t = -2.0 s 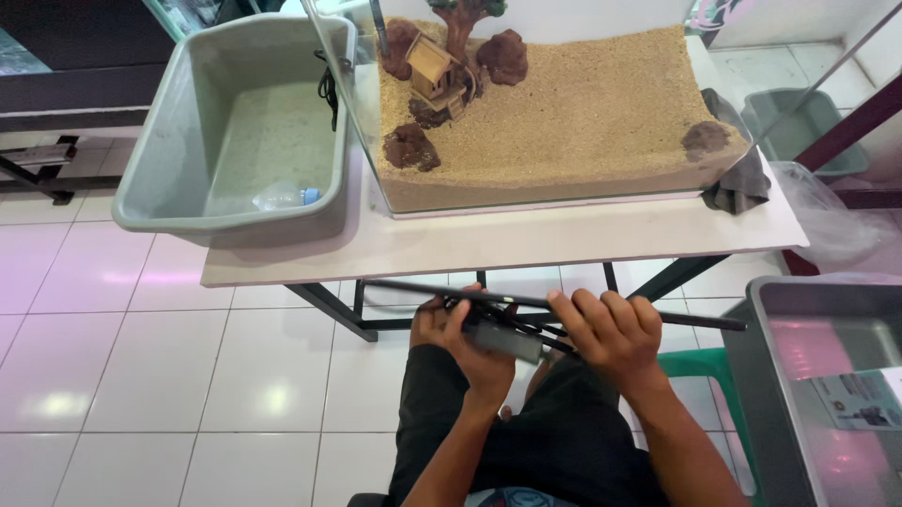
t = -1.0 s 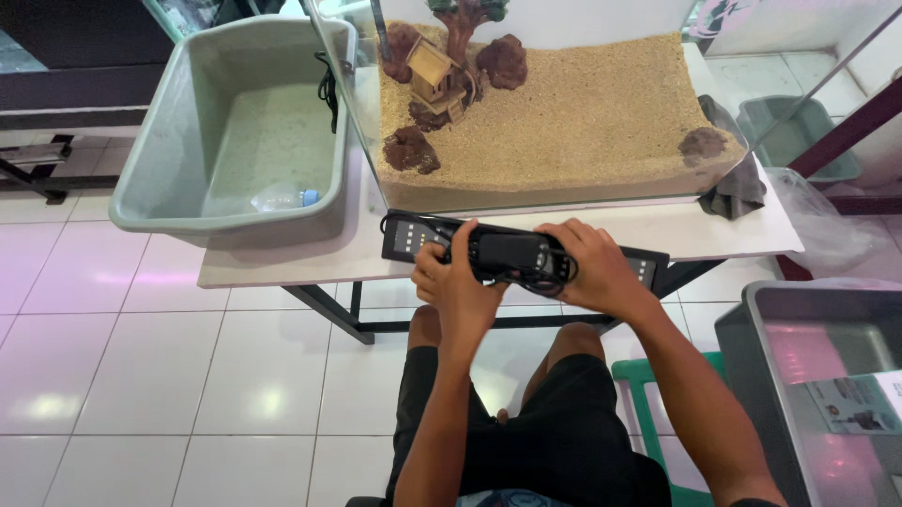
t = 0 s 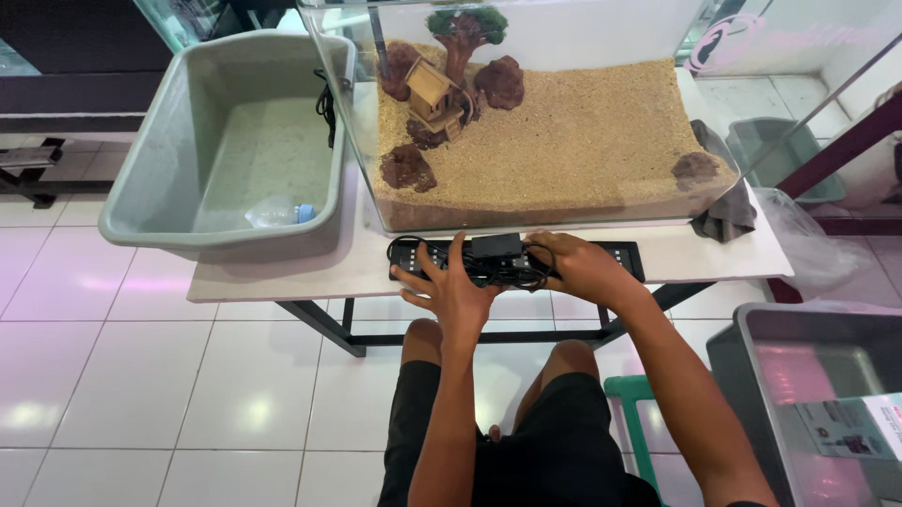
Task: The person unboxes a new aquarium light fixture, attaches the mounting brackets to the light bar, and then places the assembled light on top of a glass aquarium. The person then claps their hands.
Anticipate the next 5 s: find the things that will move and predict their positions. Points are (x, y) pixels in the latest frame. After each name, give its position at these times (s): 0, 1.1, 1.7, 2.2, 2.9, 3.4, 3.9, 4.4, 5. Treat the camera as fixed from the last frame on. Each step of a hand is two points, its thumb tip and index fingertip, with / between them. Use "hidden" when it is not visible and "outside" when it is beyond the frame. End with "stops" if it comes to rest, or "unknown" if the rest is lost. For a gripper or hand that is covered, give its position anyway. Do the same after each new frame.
black LED light bar with power adapter and cord: (516, 261) (533, 272) stops
small white cardboard box: hidden hidden outside outside outside outside outside outside (798, 395)
left hand: (500, 287)/(460, 237) (443, 353)/(484, 268) (691, 338)/(702, 306) (892, 465)/outside outside outside (844, 503)/(855, 489) outside (771, 359)/(774, 333)
right hand: (532, 281)/(527, 251) (536, 351)/(531, 276) (689, 351)/(697, 317) (896, 476)/outside outside (874, 473)/(868, 480) (897, 476)/outside outside (824, 459)/(901, 412)

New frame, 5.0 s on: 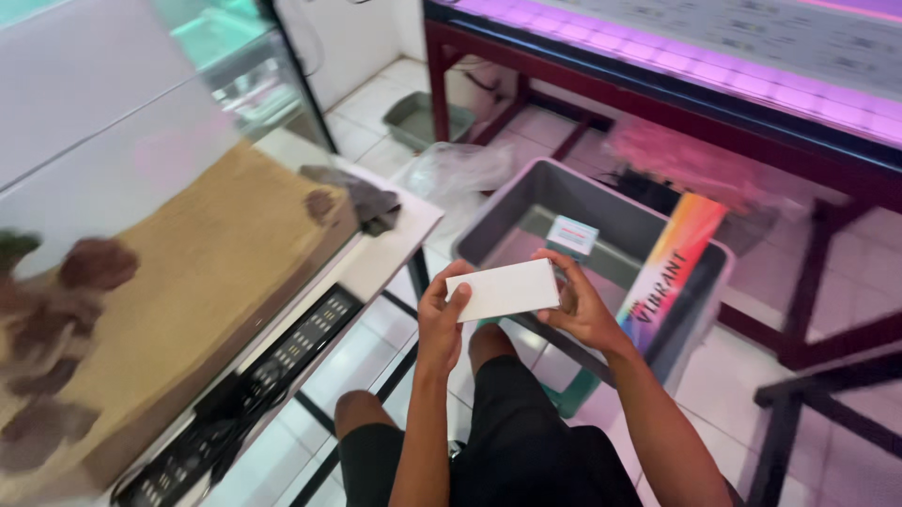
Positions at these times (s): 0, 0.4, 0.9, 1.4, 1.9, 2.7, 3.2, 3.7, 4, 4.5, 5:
small white cardboard box: (502, 290) (405, 331) (291, 418) (260, 476) (275, 473) outside outside (258, 501) (241, 506) outside outside
left hand: (469, 284)/(463, 263) (362, 336)/(346, 311) (272, 447)/(212, 434) (309, 476)/(227, 462) (314, 478)/(251, 460) outside/(200, 500) outside outside/(230, 477) (287, 502)/(198, 485) (280, 501)/(229, 500) (302, 479)/(259, 468)
right hand: (540, 315)/(545, 251) (458, 305)/(437, 277) (340, 371)/(316, 349) (283, 458)/(256, 420) (306, 445)/(299, 415) (305, 442)/(295, 423) (297, 439)/(279, 474) (320, 442)/(256, 441) (290, 505)/(264, 477) outside/(281, 500) (283, 474)/(279, 466)

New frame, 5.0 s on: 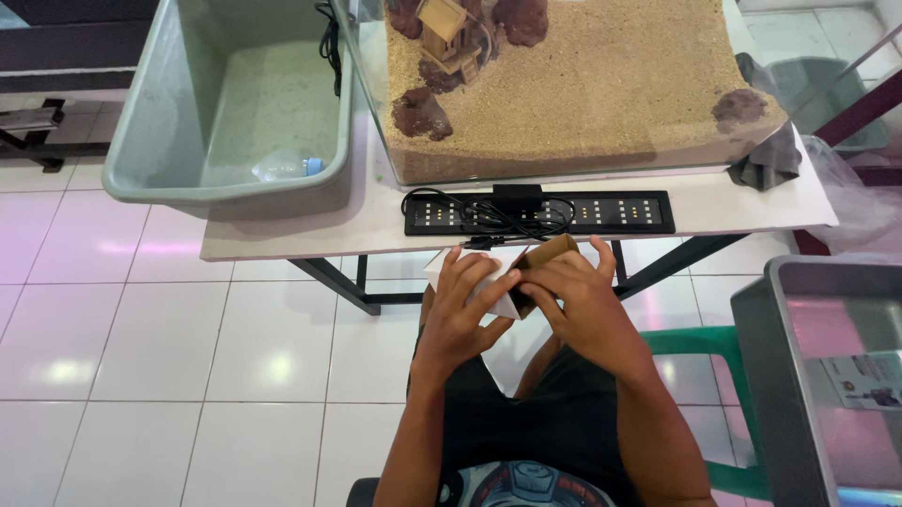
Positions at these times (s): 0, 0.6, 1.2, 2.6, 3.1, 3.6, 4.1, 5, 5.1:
small white cardboard box: (476, 282) (476, 280) (499, 275) (493, 276) (487, 274) (487, 271) (487, 272) (485, 267) (483, 267)
metal wire mounting bracket with black clip: hidden hidden (615, 221) (620, 192) stops
left hand: (518, 303)/(518, 270) (515, 296)/(525, 269) (515, 300)/(502, 247) (534, 301)/(527, 276) (533, 296)/(534, 280) (532, 291)/(538, 275) (529, 286)/(532, 261) (526, 291)/(544, 277) (526, 290)/(547, 279)
right hand: (519, 288)/(517, 280) (526, 296)/(540, 266) (659, 197)/(657, 183) (535, 281)/(541, 279) (525, 273)/(530, 275) (529, 272)/(536, 269) (529, 272)/(532, 266) (539, 308)/(543, 298) (549, 289)/(547, 280)

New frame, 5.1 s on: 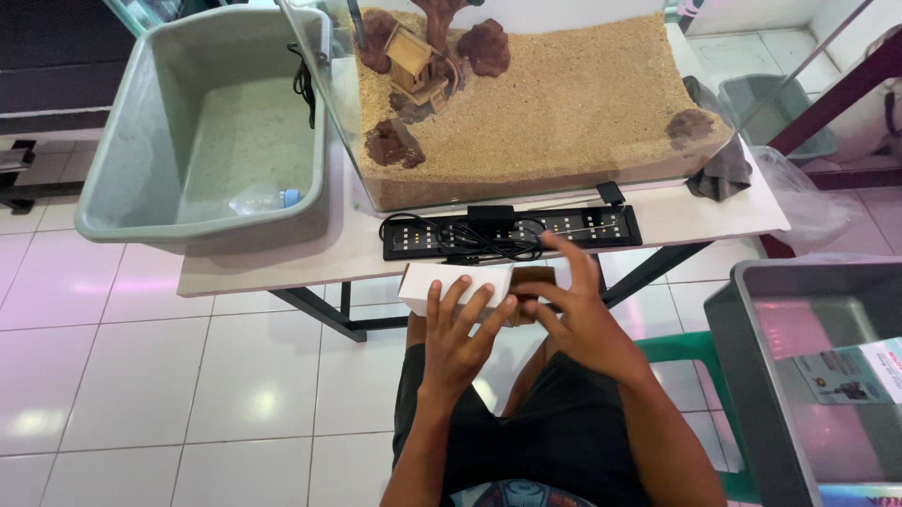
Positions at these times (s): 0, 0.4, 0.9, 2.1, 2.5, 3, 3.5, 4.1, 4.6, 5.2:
small white cardboard box: (457, 290) (465, 294) (459, 295) (442, 284) (445, 274) (442, 271) (470, 283) (461, 282) (482, 287) (489, 293)
left hand: (500, 311)/(518, 299) (507, 312)/(523, 297) (492, 313)/(466, 299) (405, 282)/(405, 257) (407, 269)/(386, 251) (401, 259)/(390, 248) (428, 265)/(469, 274) (424, 268)/(452, 270) (454, 276)/(443, 278) (469, 275)/(423, 285)
right hand: (522, 309)/(520, 300) (508, 290)/(511, 294) (519, 294)/(507, 291) (492, 327)/(486, 300) (489, 307)/(491, 312) (486, 305)/(490, 286) (473, 312)/(472, 296) (486, 307)/(483, 294) (525, 287)/(521, 276) (517, 307)/(525, 288)

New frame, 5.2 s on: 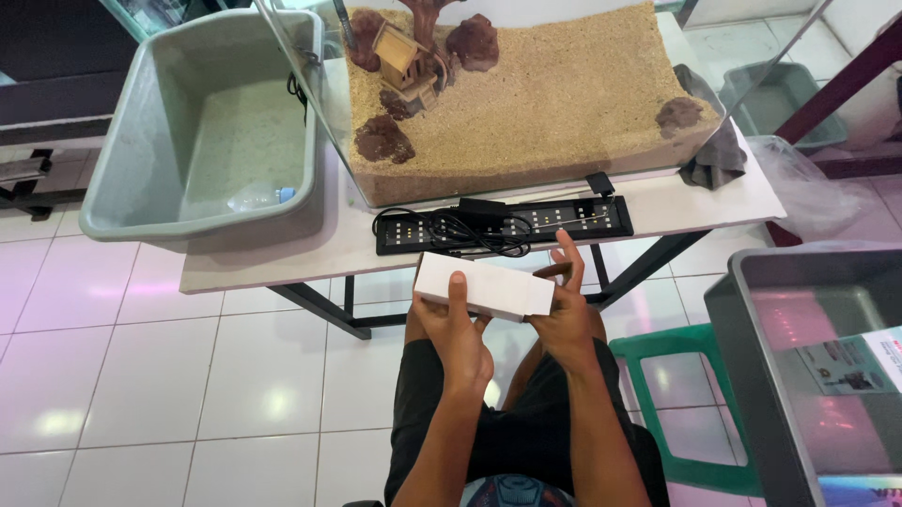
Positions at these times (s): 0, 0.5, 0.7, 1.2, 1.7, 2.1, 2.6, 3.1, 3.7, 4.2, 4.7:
small white cardboard box: (483, 286) (482, 282) (479, 282) (464, 291) (415, 282) (419, 279) (451, 277) (433, 280) (430, 284) (437, 280) (436, 279)
metal wire mounting bracket with black clip: hidden hidden hidden hidden (531, 298) (600, 305) (597, 362) (579, 267) (557, 212) (560, 211) (564, 208)
left hand: (461, 268)/(419, 280) (449, 264)/(416, 272) (456, 275)/(396, 266) (464, 294)/(433, 268) (377, 262)/(393, 251) (378, 262)/(400, 255) (404, 258)/(441, 248) (383, 267)/(420, 251) (386, 266)/(420, 256) stops
right hand: (512, 300)/(520, 281) (516, 293)/(527, 278) (511, 294)/(523, 283) (532, 300)/(559, 285) (606, 285)/(595, 280) (690, 288)/(676, 287) (626, 297)/(632, 262) (566, 278)/(556, 267) (525, 257)/(520, 256) (534, 254)/(520, 255) (539, 298)/(534, 260)

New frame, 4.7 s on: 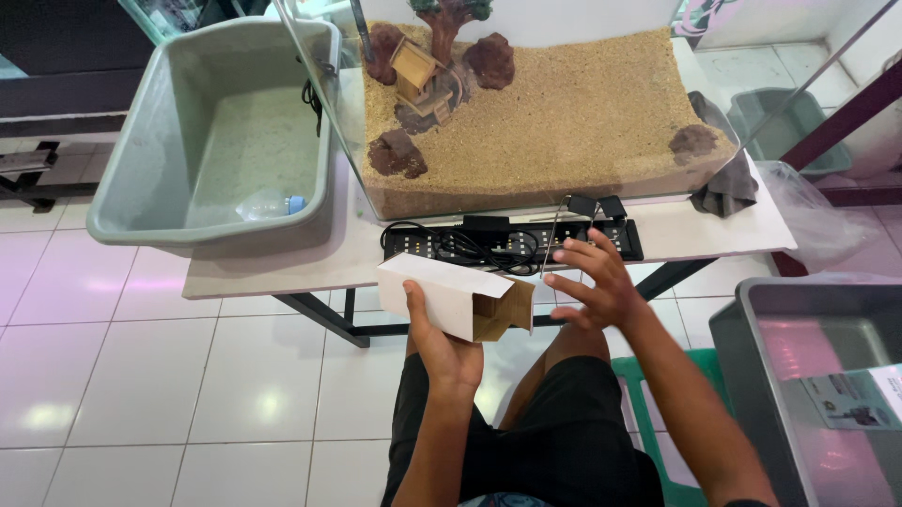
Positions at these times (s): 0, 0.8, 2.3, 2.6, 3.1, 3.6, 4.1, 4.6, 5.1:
small white cardboard box: (445, 296) (441, 288) (446, 287) (490, 274) (647, 282) (843, 365) outside outside outside
left hand: (401, 277)/(433, 267) (418, 267)/(426, 264) (454, 287)/(444, 271) (459, 289)/(393, 274) (600, 278)/(579, 242) (781, 335)/(783, 295) outside/(900, 394) (857, 399)/(852, 375) (853, 374)/(855, 333)
right hand: (548, 319)/(544, 281) (492, 319)/(506, 297) (489, 326)/(516, 290) (552, 292)/(575, 265) (701, 321)/(734, 289) (891, 431)/outside outside outside (896, 426)/outside

